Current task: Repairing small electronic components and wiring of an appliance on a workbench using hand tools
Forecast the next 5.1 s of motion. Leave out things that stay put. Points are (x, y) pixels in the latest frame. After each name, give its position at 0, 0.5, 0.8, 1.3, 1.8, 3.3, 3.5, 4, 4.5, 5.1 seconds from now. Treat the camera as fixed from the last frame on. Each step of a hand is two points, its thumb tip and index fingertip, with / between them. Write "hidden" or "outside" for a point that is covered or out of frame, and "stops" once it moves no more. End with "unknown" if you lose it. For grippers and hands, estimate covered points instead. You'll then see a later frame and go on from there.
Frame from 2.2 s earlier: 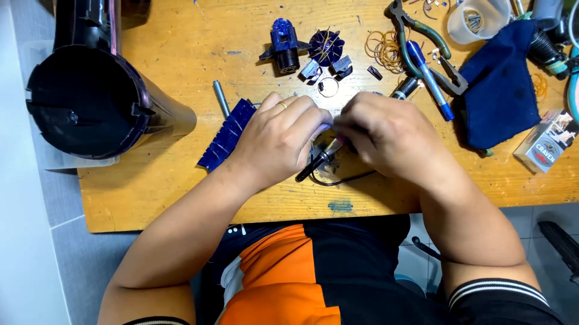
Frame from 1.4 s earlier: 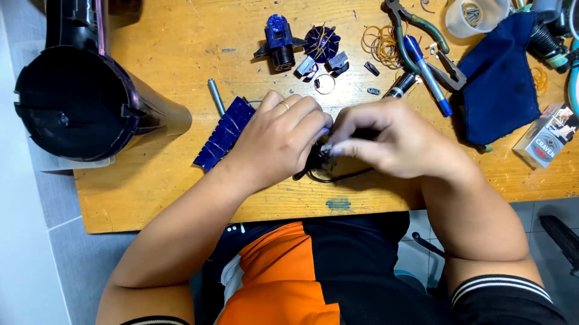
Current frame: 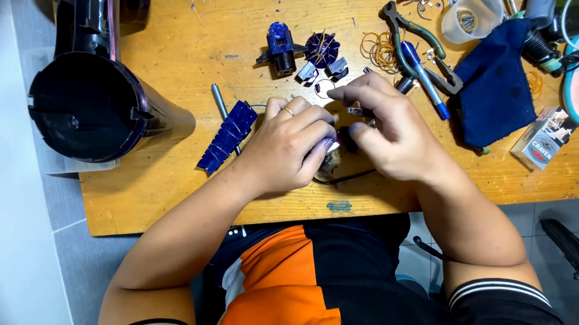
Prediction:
flat metal tweezers: (356, 111) (334, 107) (332, 107) (330, 111) (336, 101) (340, 101) (343, 101) (337, 98) (333, 107) (340, 104)
small motor rotor with shaft: (331, 144) (324, 129) (323, 118) (319, 118) (319, 114) (321, 108) (315, 109) (319, 106) (316, 106) (322, 109)
left hand: (330, 141)/(328, 141) (323, 133)/(324, 130) (321, 128)/(320, 127) (322, 121)/(323, 114) (322, 120)/(326, 106) (321, 119)/(327, 94) (316, 119)/(328, 93) (315, 111)/(323, 86) (314, 101)/(318, 92) (323, 122)/(326, 99)
right hand: (352, 116)/(339, 98) (342, 110)/(332, 104) (338, 115)/(332, 108) (335, 116)/(334, 106) (341, 109)/(341, 101) (341, 107)/(339, 101) (339, 104)/(334, 99) (343, 103)/(333, 100) (341, 107)/(331, 107) (343, 109)/(342, 102)

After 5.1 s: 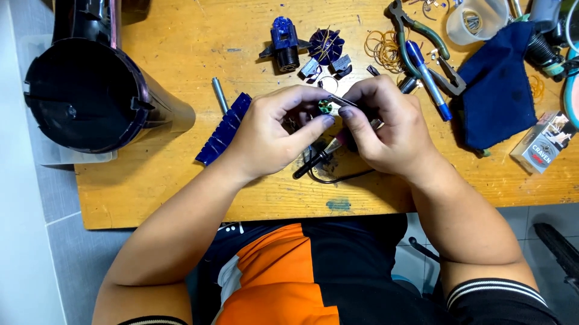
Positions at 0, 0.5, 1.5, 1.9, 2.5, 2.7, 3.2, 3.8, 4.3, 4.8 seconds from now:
flat metal tweezers: (344, 102) (341, 96) (380, 107) (395, 122) (388, 118) (403, 127) (389, 128) (378, 134) (364, 131) (391, 154)
left hand: (326, 120)/(329, 97) (321, 119)/(334, 95) (365, 87)/(350, 132) (370, 117)/(364, 137) (377, 96)/(361, 135) (379, 112)/(360, 141) (369, 109)/(358, 142) (347, 124)/(341, 147) (342, 122)/(339, 144) (336, 138)/(345, 137)
right hand: (347, 108)/(345, 100) (344, 97)/(337, 88) (403, 105)/(399, 85) (403, 120)/(406, 108) (403, 129)/(414, 128) (394, 132)/(397, 111) (393, 127)/(387, 112) (373, 136)/(384, 125) (382, 135)/(382, 137) (429, 146)/(389, 103)

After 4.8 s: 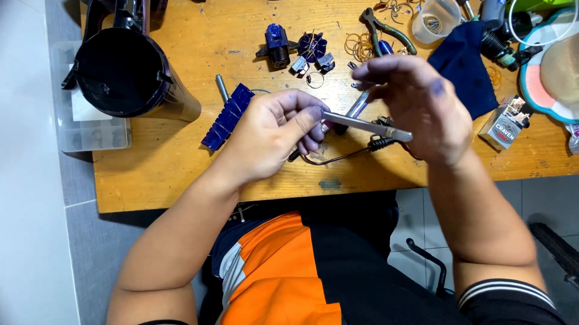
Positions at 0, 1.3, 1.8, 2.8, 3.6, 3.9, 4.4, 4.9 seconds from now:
flat metal tweezers: (366, 125) (315, 85) (278, 80) (282, 78) (330, 142) (292, 115) (312, 139) (331, 154)
left hand: (321, 115)/(328, 115) (277, 92)/(287, 96) (259, 91)/(266, 90) (261, 94)/(265, 93) (283, 118)/(292, 121) (276, 111)/(277, 108) (281, 118)/(288, 117) (288, 120)/(294, 122)
right hand: (393, 110)/(361, 83) (314, 106)/(306, 111) (317, 102)/(311, 107) (314, 109)/(310, 111) (312, 96)/(306, 100) (320, 94)/(313, 96) stops

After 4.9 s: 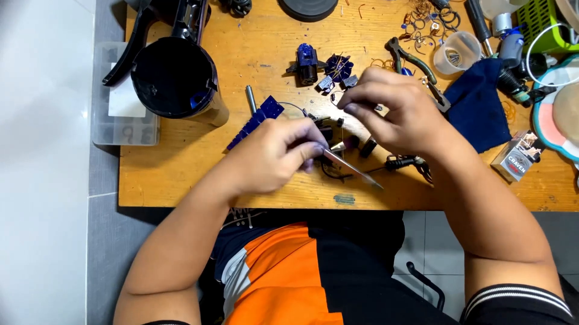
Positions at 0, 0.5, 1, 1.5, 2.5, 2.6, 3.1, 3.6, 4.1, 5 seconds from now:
flat metal tweezers: (352, 169) (360, 160) (351, 143) (331, 105) (326, 93) (318, 118) (325, 132) (332, 146) (339, 161) (341, 83)
left hand: (314, 134)/(319, 135) (314, 131)/(319, 134) (314, 131)/(322, 132) (304, 114)/(311, 116) (297, 104)/(302, 105) (305, 119)/(305, 119) (299, 106)/(304, 108) (303, 119)/(306, 118) (309, 128)/(314, 132) (301, 85)/(309, 86)
right hand: (342, 111)/(338, 110) (336, 113)/(331, 114) (333, 124)/(329, 123) (330, 124)/(325, 124) (333, 125)/(327, 126) (339, 115)/(333, 115) (339, 121)/(334, 119) (344, 117)/(339, 116) (342, 117)/(337, 117) (331, 136)/(325, 119)

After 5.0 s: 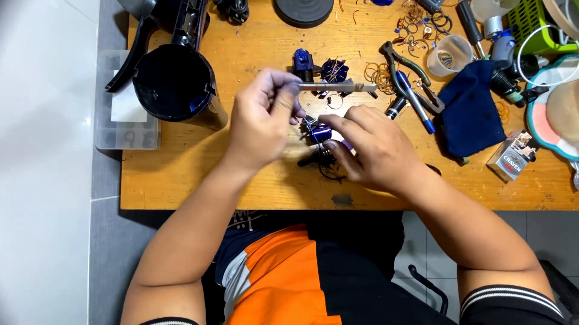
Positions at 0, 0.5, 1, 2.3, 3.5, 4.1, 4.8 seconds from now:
flat metal tweezers: (337, 87) (342, 136) (333, 118) (331, 106) (340, 137) (333, 156) (320, 109)
left hand: (298, 90)/(306, 90) (310, 115)/(317, 122) (323, 137)/(329, 127) (305, 123)/(317, 131) (312, 127)/(317, 140) (316, 142)/(317, 152) (304, 115)/(310, 129)
right hand: (328, 139)/(322, 122) (329, 143)/(321, 116) (330, 134)/(322, 117) (342, 137)/(336, 137) (334, 123)/(328, 125) (346, 118)/(340, 127) (336, 126)/(333, 133)

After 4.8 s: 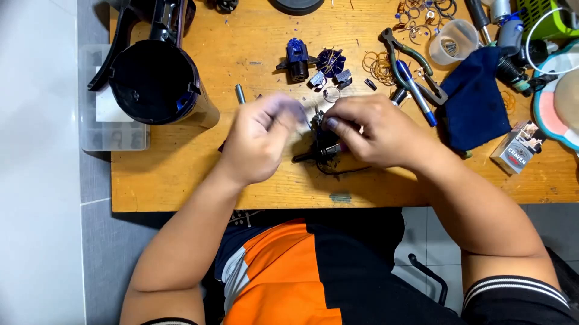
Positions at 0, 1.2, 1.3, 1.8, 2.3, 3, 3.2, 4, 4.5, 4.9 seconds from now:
flat metal tweezers: (315, 103) (321, 77) (338, 138) (332, 109) (326, 82) (335, 83) (343, 141) (337, 103) (329, 73) (300, 108)
purple motor with wires: (326, 135) (326, 135) (326, 135) (326, 135) (326, 135) (326, 135) (326, 135) (327, 128) (334, 126) (323, 132)
left hand: (297, 109)/(304, 124) (298, 106)/(302, 119) (306, 116)/(315, 131) (299, 132)/(305, 140) (300, 107)/(303, 119) (311, 101)/(313, 115) (315, 127)/(315, 143) (313, 102)/(319, 123) (316, 99)/(310, 97) (281, 123)/(279, 137)
right hand: (332, 120)/(329, 127) (332, 119)/(332, 130) (334, 114)/(331, 126) (335, 117)/(330, 124) (331, 118)/(329, 125) (333, 113)/(329, 118) (335, 115)/(328, 120) (335, 110)/(336, 94) (307, 124)/(300, 113) (317, 112)/(309, 115)

